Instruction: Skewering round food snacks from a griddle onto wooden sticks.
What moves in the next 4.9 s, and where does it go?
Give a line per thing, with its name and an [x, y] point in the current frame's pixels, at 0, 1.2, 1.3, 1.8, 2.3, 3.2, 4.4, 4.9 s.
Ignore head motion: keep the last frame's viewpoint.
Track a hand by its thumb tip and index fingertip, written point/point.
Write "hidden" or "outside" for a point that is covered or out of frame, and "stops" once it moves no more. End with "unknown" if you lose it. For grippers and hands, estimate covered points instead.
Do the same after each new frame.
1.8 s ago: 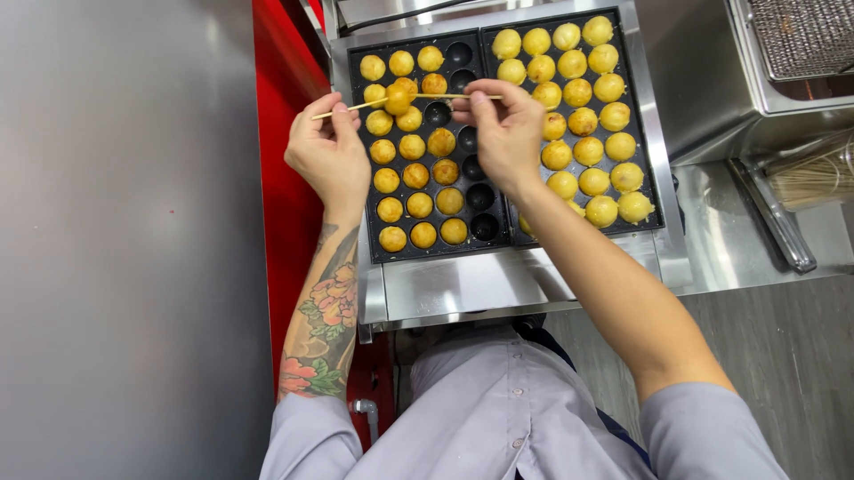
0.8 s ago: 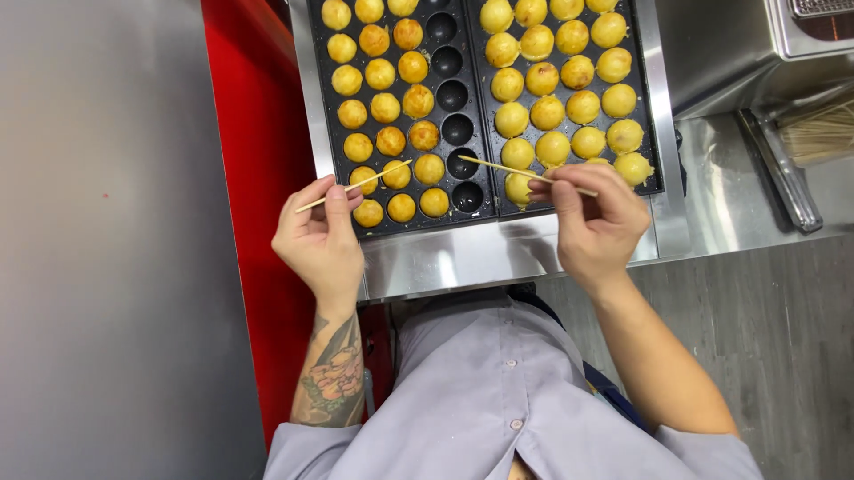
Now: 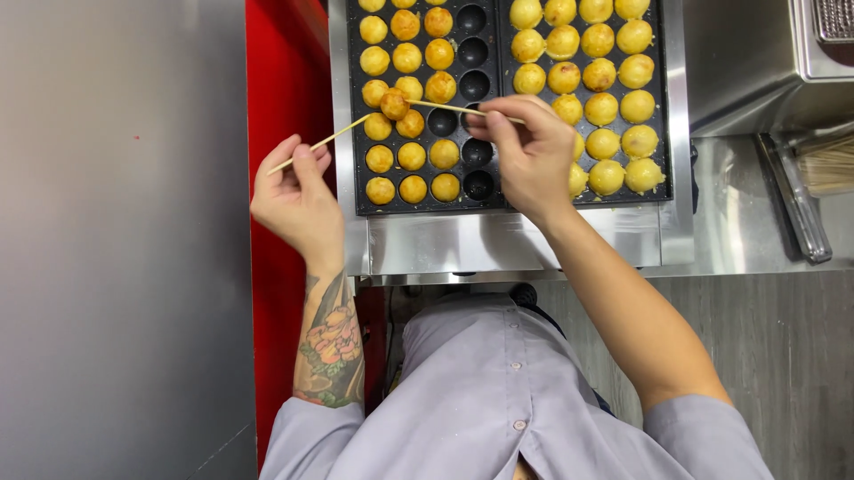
wooden skewer: [319, 144] [320, 180] [327, 174] [333, 154] [362, 155] [341, 152] [351, 75] [399, 8]
wooden skewer: [464, 111] [477, 159] [465, 158] [470, 144] [522, 153] [482, 145] [476, 74] [555, 36]
browned dough ball: [394, 104] [402, 97] [402, 97] [402, 97] [402, 97] [404, 120] [422, 183] [422, 183]
golden dough ball: [379, 159] [379, 159] [379, 159] [379, 159] [440, 135] [481, 147] stops
yellow dough ball: [374, 60] [374, 60] [374, 60] [374, 60] [374, 60] [374, 60] [412, 70] [451, 46]
left hand: [303, 146]/[299, 135] [302, 176]/[299, 167] [309, 170]/[307, 162] [310, 151]/[308, 142] [341, 150]/[341, 141] [324, 152]/[322, 140] [332, 60]/[335, 54] outside
right hand: [496, 111]/[486, 109] [509, 155]/[501, 154] [494, 155]/[487, 154] [504, 144]/[496, 143] [555, 154]/[546, 151] [509, 149]/[499, 147] [506, 67]/[495, 65] [591, 18]/[580, 20]

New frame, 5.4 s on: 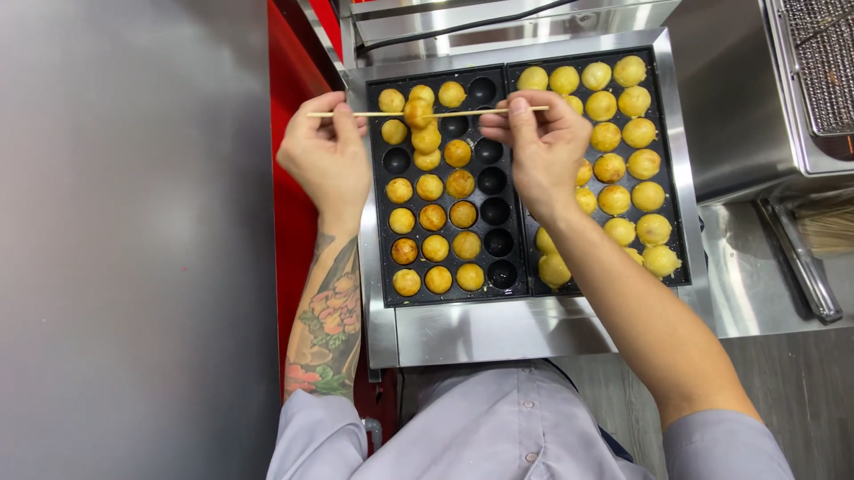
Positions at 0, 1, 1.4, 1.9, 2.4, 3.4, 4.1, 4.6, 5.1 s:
wooden skewer: [358, 115] [410, 141] [425, 135] [411, 135] [592, 348] outside [847, 459] [848, 459] [705, 421]
wooden skewer: [487, 111] [515, 129] [520, 125] [536, 116] [802, 352] outside outside outside [717, 429]
yellow dough ball: [426, 137] [454, 134] [489, 209] stops
browned dough ball: [418, 113] [464, 259] stops
black griddle control knob: hidden hidden hidden hidden hidden [685, 387] [685, 387] [608, 370] [662, 436]
left hand: [344, 103]/[345, 96] [398, 135]/[399, 128] [419, 123]/[419, 117] [403, 125]/[404, 119] [584, 358]/[594, 350] outside [581, 379]/[579, 377] [557, 352]/[558, 349] [708, 453]/[725, 450]
right hand: [518, 99]/[508, 99] [538, 121]/[531, 122] [542, 118]/[535, 118] [569, 111]/[562, 111] outside outside outside outside [729, 468]/outside

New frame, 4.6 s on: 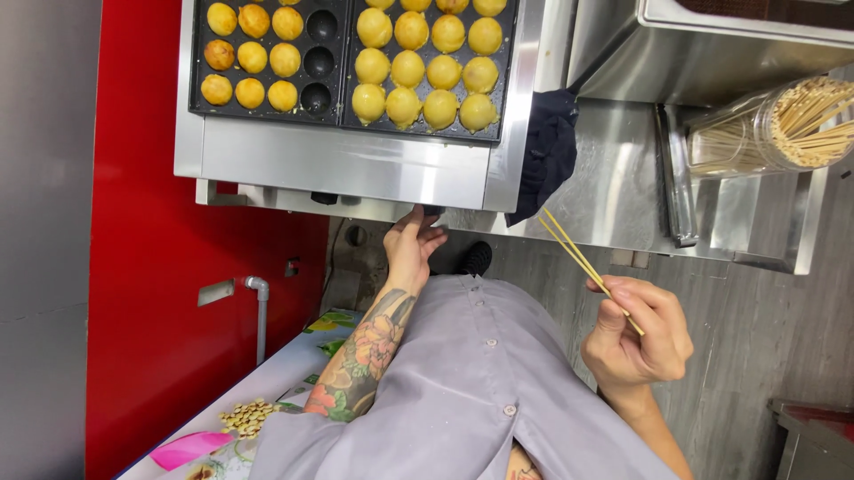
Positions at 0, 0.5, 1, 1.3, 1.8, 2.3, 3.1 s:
wooden skewer: [584, 269] [449, 218] [425, 211] [439, 203] [441, 203] [440, 201] [439, 214]
wooden skewer: [591, 269] [453, 222] [492, 202] [497, 207] [499, 201] [501, 197] [497, 210]
black griddle control knob: [432, 211] [410, 234] hidden hidden hidden hidden hidden
left hand: [417, 211]/[424, 212] [458, 258]/[457, 244] [423, 220]/[406, 228] [436, 214]/[419, 224] [436, 217]/[425, 224] [432, 218]/[421, 226] [431, 227]/[419, 234]
right hand: [604, 292]/[617, 282] [466, 266]/[461, 264] [500, 232]/[504, 227] [508, 242]/[514, 237] [505, 237]/[513, 231] [505, 234]/[512, 228] [504, 243]/[510, 237]

